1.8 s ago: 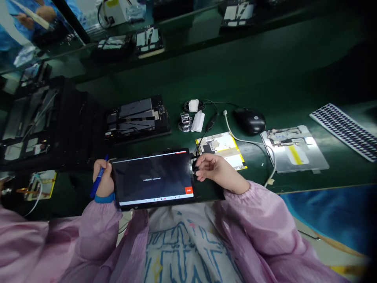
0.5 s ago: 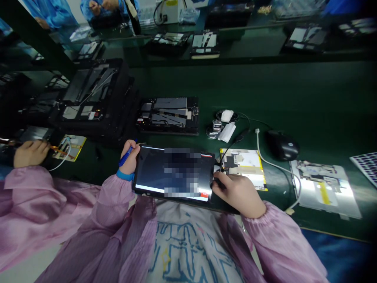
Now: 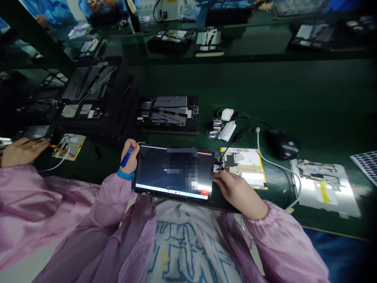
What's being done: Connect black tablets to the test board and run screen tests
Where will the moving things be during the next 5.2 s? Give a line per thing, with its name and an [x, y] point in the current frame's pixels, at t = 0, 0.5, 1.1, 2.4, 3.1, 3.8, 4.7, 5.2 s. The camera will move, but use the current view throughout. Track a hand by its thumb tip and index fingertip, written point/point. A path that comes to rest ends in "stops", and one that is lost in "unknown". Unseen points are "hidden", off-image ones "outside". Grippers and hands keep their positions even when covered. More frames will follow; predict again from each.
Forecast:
black power cable: [232, 141] [232, 142] [232, 142] [244, 146] stops
white USB cable: [284, 168] [284, 168] [284, 168] [259, 140] [287, 177] [284, 177] [280, 178] [280, 180]
right hand: [216, 178]/[214, 180] [215, 178]/[214, 179] [215, 178]/[213, 175] [255, 145]/[249, 141] [222, 174]/[218, 180] [218, 175]/[218, 183] [215, 184]/[212, 181] [217, 185]/[212, 179]

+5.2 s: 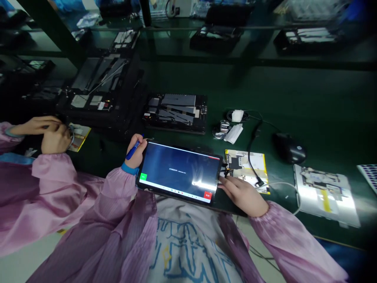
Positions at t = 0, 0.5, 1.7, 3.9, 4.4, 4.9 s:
black tablet: [180, 172] [176, 177] [179, 174] [174, 178] [178, 178] [178, 175]
right hand: [220, 185]/[215, 179] [239, 169]/[263, 145] [193, 200]/[184, 190] unknown

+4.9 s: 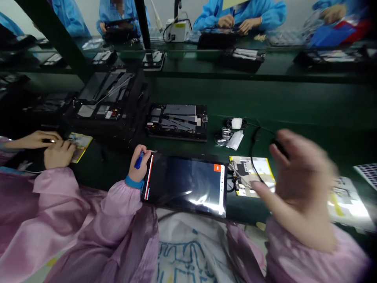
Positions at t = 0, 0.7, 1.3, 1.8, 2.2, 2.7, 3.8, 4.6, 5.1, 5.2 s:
black tablet: [185, 184] [182, 182] [181, 182] [179, 181] [180, 180] [180, 181] [181, 181] [185, 174] stops
blue pen: [140, 160] [139, 158] [138, 157] [137, 157] [139, 156] [139, 158] [138, 160] [127, 199] [144, 192] [148, 190]
left hand: [151, 152]/[145, 154] [150, 150]/[144, 151] [150, 149]/[144, 150] [149, 149]/[144, 150] [150, 149]/[144, 150] [150, 149]/[144, 151] [153, 151]/[144, 153] [137, 184]/[133, 196] unknown
right hand: [247, 182]/[244, 156] [244, 178]/[261, 161] [251, 170]/[242, 160] [240, 172]/[231, 172] [243, 172]/[231, 173] [240, 171]/[237, 172] [238, 176]/[239, 176] [238, 186]/[221, 179] [202, 176]/[199, 163] [200, 179]/[194, 165]

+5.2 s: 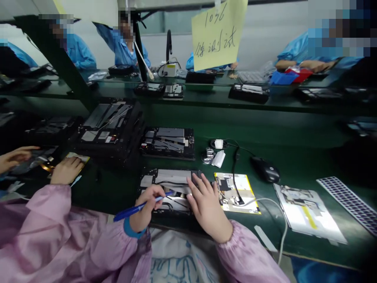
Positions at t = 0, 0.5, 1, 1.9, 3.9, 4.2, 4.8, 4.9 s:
black tablet: [175, 192] [172, 191] [172, 191] [168, 194] [154, 112] stops
black tablet: [167, 141] [167, 141] [167, 141] [167, 141] hidden [174, 183] [167, 199] [165, 200]
blue pen: [141, 207] [172, 205] [178, 204] hidden [136, 191] [114, 198] [129, 191] [129, 190]
left hand: [152, 198]/[162, 197] [187, 206]/[186, 204] [192, 204]/[191, 207] unknown
right hand: [189, 196]/[184, 183] [211, 157]/[209, 160] [204, 172]/[202, 173] [193, 198]/[198, 185] unknown

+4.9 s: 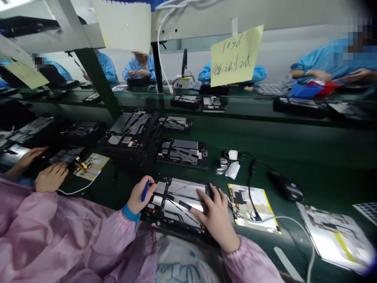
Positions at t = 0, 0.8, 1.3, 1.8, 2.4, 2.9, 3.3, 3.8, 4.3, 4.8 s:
black tablet: [179, 204] [181, 200] [186, 200] [194, 189] [185, 196] [189, 208] [199, 216] stops
blue pen: [145, 190] [137, 187] [135, 219] [131, 197] [143, 189] [219, 204] [230, 195] [234, 194] [234, 189] [233, 193]
yellow-edged test board: [253, 208] [253, 208] [253, 208] [253, 208] [253, 208] [253, 208] [256, 203] stops
left hand: [155, 185]/[154, 184] [156, 179]/[150, 178] [148, 208]/[152, 197] [146, 182]/[137, 184] [157, 181]/[149, 180] [227, 199]/[228, 196] [241, 195]/[240, 194] [245, 196]/[242, 192] [245, 190]/[244, 188] [237, 193]/[238, 192]
right hand: [194, 206]/[197, 191] [215, 206]/[209, 213] [231, 207]/[216, 211] [227, 195]/[223, 187] [216, 199]/[215, 192] [241, 206]/[233, 200] [274, 187]/[275, 178] [242, 203]/[242, 196] stops

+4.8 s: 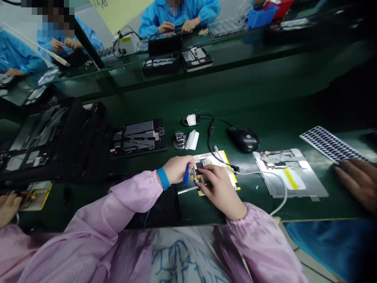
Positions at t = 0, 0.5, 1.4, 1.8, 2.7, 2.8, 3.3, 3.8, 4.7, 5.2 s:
black tablet: [161, 208] [161, 208] [161, 208] [161, 208] [161, 208] [161, 208] [161, 208] [161, 208] [149, 204] [148, 201]
blue pen: [187, 174] [188, 177] [190, 179] [203, 199] [184, 187] [186, 187] [187, 187] [186, 191] [106, 208] [103, 200]
yellow-edged test board: [215, 172] [215, 172] [215, 172] [211, 171] [213, 172] [213, 172] [212, 172] [209, 174] [195, 187] [195, 187]
left hand: [190, 172]/[191, 171] [191, 173]/[191, 170] [194, 170]/[192, 167] [204, 191]/[204, 186] [185, 176]/[187, 179] [186, 177]/[188, 178] [188, 179]/[189, 180] [190, 181]/[187, 181] [107, 194]/[102, 197] [106, 190]/[100, 193]
right hand: [198, 181]/[197, 170] [198, 181]/[196, 171] [199, 182]/[193, 173] [211, 175]/[204, 170] [204, 180]/[198, 177] [203, 181]/[197, 177] [202, 182]/[194, 178] [200, 184]/[194, 180] [194, 179]/[193, 165] [149, 232]/[145, 207]

